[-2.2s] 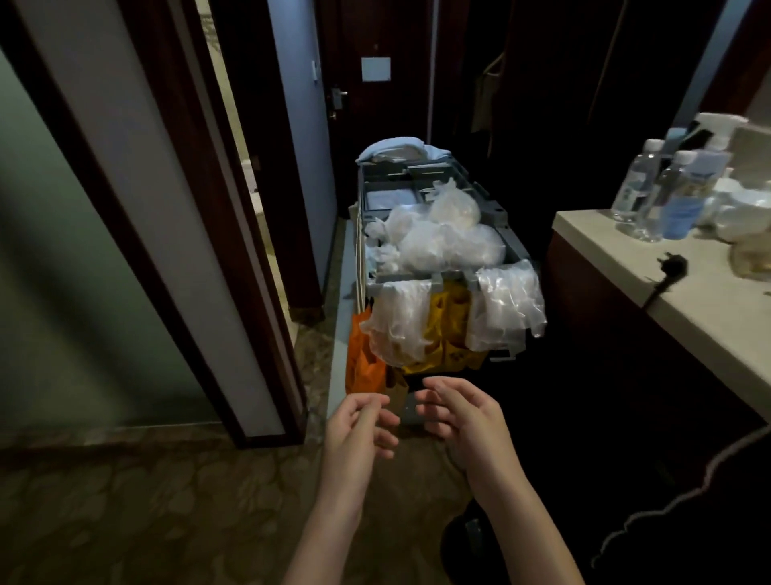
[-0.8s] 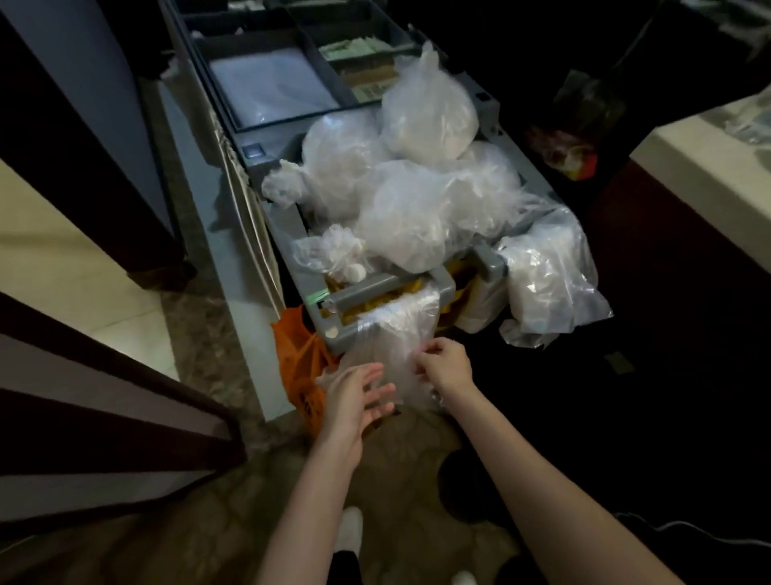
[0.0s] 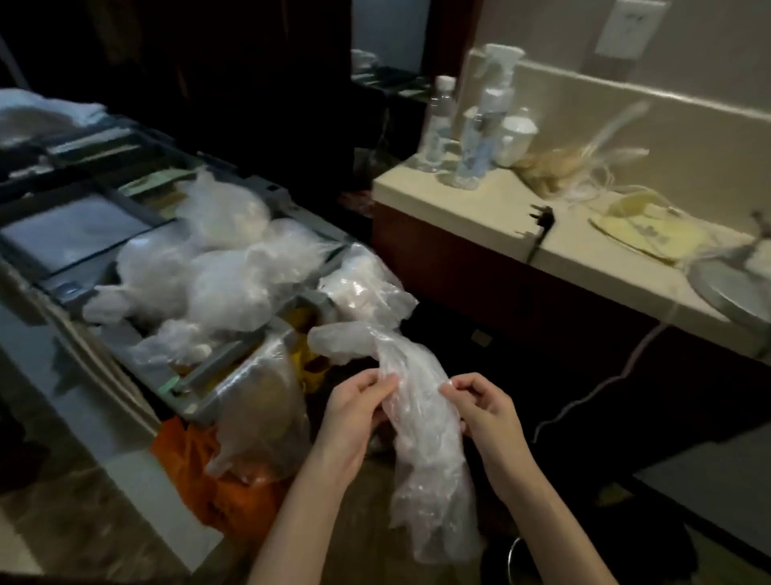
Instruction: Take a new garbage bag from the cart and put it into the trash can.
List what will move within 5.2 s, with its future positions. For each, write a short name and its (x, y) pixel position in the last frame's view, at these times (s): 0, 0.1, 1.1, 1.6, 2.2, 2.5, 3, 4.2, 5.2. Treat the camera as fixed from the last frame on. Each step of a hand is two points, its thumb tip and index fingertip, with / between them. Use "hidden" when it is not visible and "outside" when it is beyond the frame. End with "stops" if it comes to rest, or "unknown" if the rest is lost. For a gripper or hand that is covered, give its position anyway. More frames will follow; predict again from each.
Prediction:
clear plastic garbage bag: (419, 428) (474, 441) outside outside outside outside outside outside outside
left hand: (394, 375)/(405, 377) (438, 385)/(449, 382) outside outside outside outside outside outside outside
right hand: (439, 386)/(439, 394) (523, 409)/(522, 419) outside unknown

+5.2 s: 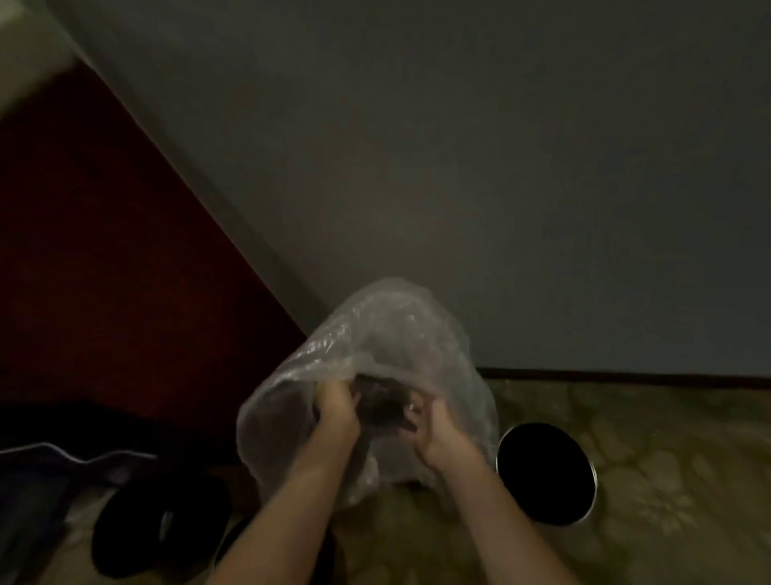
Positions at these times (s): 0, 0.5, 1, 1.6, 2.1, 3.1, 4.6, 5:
clear plastic garbage bag: (371, 380) (394, 462) (389, 457) (375, 455) (377, 438) (395, 439) (392, 443) (398, 448)
left hand: (341, 367)/(349, 358) (361, 414)/(380, 436) (365, 413)/(377, 443) (375, 429)/(377, 439) (360, 398)/(373, 422) (363, 409)/(368, 407) (350, 443)/(349, 427) (365, 430)/(363, 421)
right hand: (419, 386)/(404, 386) (454, 404)/(441, 422) (405, 438)/(405, 445) (383, 467)/(394, 449) (393, 439)/(402, 423) (441, 438)/(439, 432) (449, 439)/(452, 430) (392, 467)/(391, 448)

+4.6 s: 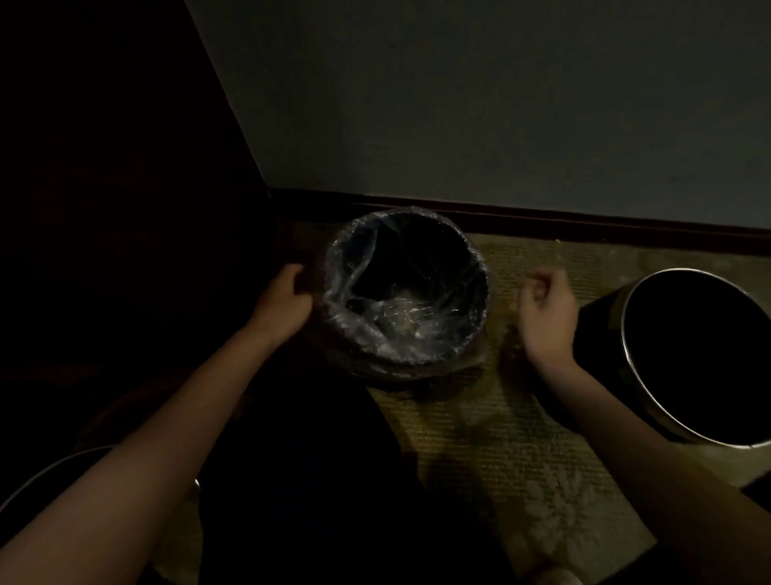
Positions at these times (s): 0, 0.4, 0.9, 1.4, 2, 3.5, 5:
clear plastic garbage bag: (405, 296) (408, 310) (408, 305) (412, 281) (412, 281) (412, 281) (407, 291)
black trash can sleeve with silver rim: (683, 359) (683, 359) (683, 359) (685, 358) (651, 355) (467, 195) (411, 285)
left hand: (321, 293)/(316, 267) (354, 268)/(345, 257) (345, 271)/(334, 255) (603, 249)/(582, 236) (633, 340)/(610, 333) (293, 194)/(315, 238) (341, 299)/(352, 315)
right hand: (529, 283)/(531, 268) (396, 343)/(388, 317) (401, 343)/(384, 284) (637, 302)/(627, 275) outside/(770, 379) (645, 120)/(586, 23) (395, 332)/(393, 300)

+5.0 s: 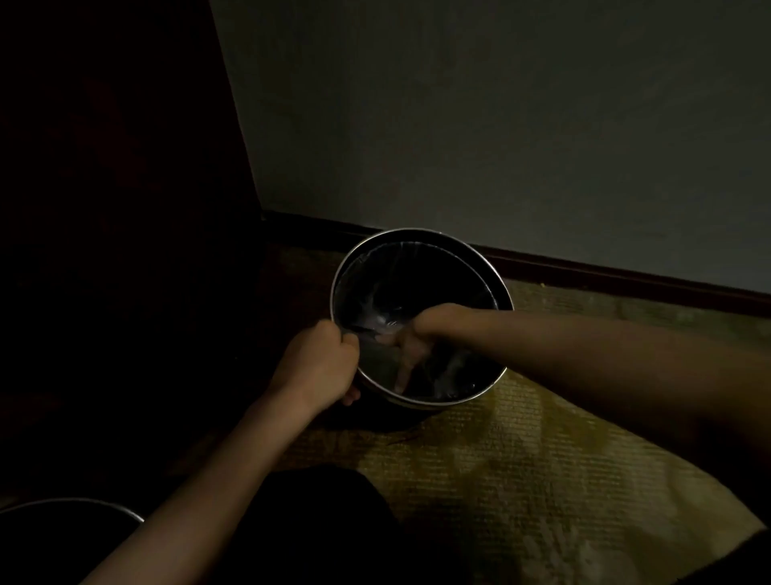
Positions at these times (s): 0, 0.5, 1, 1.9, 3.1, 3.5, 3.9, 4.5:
black trash can sleeve with silver rim: (420, 320) (431, 311) (417, 324) (399, 328) stops
left hand: (347, 331)/(358, 349) (354, 320)/(346, 339) (343, 334)/(333, 350) unknown
right hand: (396, 369)/(391, 335) (403, 351)/(407, 349) (386, 387)/(380, 348) unknown

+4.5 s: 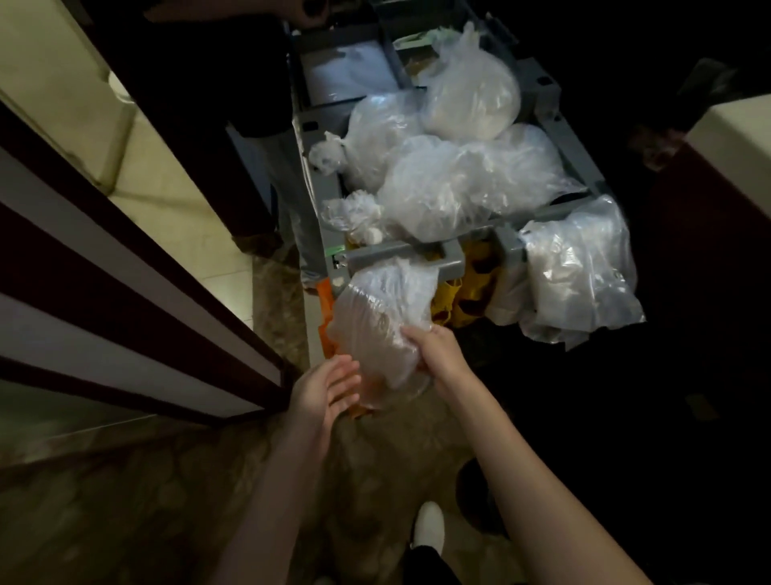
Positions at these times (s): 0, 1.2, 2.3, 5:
clear plastic garbage bag: (381, 326) outside outside (506, 546)
left hand: (334, 360)/(350, 359) outside outside (529, 480)/(530, 490)
right hand: (401, 330)/(399, 332) outside outside (544, 538)/(539, 528)

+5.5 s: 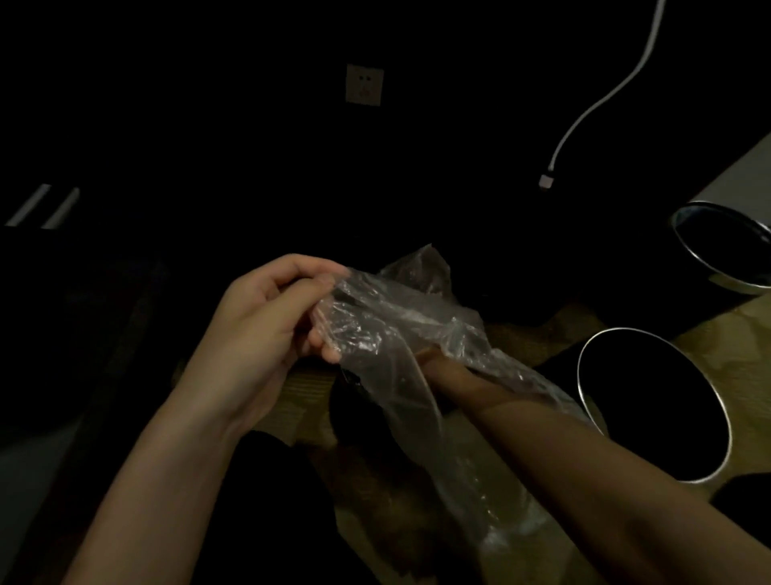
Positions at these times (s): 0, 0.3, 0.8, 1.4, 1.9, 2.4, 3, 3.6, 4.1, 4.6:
clear plastic garbage bag: (416, 368) (391, 397) (436, 374) (407, 338) (407, 354) (413, 370) (408, 361) (410, 358) (409, 355) (412, 363)
left hand: (330, 277)/(352, 273) (320, 295)/(338, 293) (337, 286)/(326, 252) (388, 367)/(367, 309) (378, 358)/(347, 323) (384, 439)/(344, 357) (352, 332)/(347, 346) (351, 347)/(347, 335) (343, 338)/(342, 326) (353, 333)/(340, 322)

